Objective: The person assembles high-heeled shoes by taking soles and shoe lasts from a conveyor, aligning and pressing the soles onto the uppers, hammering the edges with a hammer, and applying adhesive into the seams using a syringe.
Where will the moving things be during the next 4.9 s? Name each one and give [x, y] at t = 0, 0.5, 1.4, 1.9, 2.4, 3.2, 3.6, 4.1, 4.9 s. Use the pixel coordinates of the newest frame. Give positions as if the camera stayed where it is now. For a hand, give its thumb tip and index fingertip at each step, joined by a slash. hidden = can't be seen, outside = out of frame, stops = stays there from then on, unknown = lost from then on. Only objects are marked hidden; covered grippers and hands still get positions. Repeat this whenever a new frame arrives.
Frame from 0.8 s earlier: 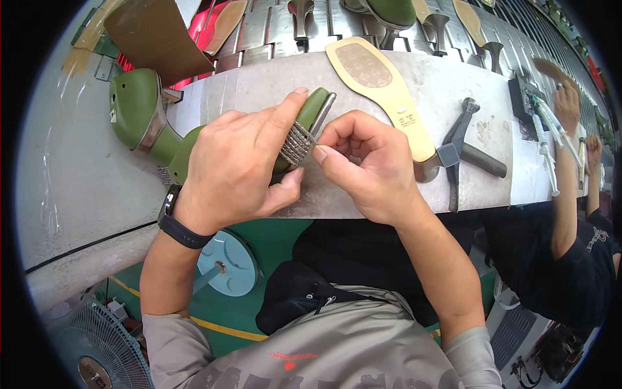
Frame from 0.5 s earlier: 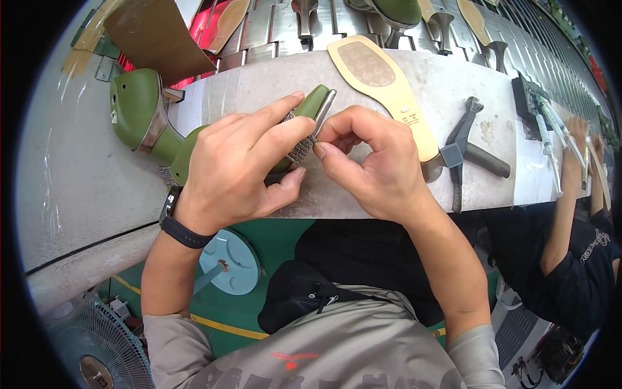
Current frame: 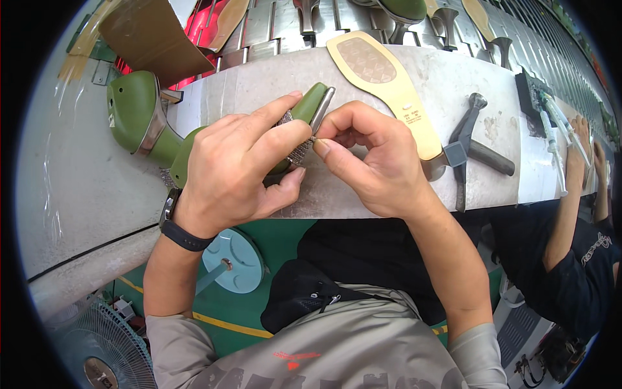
green shoe last with rhinestone-strap upper: [277, 139] [278, 138] [259, 89] [226, 121] [308, 174] [235, 360] [259, 333] [245, 353] [209, 355]
tan sole with high heel: [395, 92] [395, 92] [395, 92] [399, 96] [462, 250] [334, 353] outside outside outside
left hand: [289, 163]/[302, 124] [290, 162]/[303, 119] [278, 119]/[241, 34] [149, 57]/outside [216, 60]/outside outside/[345, 248] outside/[351, 266] [246, 385]/[314, 294] [45, 274]/[395, 126]
right hand: [321, 143]/[325, 134] [321, 133]/[332, 129] [421, 105]/[418, 132] [432, 158]/[441, 143] [442, 262]/[432, 245] [352, 333]/[350, 339] [351, 340]/[357, 346] [338, 341]/[354, 350] [396, 332]/[344, 292]

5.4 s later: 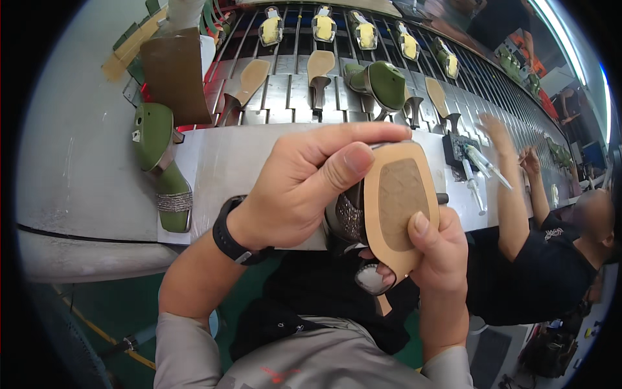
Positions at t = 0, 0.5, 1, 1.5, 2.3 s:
green shoe last with rhinestone-strap upper: [352, 214] [340, 200] [292, 238] [268, 231] [251, 201]
tan sole with high heel: [399, 219] [389, 212] [300, 289] [251, 270] [222, 232]
left hand: [364, 140]/[398, 129] [357, 193]/[379, 126] [277, 253]/[266, 233] [243, 234]/[216, 193] [198, 173]/[191, 156]
right hand: [417, 209]/[378, 215] [417, 202]/[372, 219] [307, 307]/[317, 307] [276, 286]/[285, 289] [257, 251]/[284, 263]

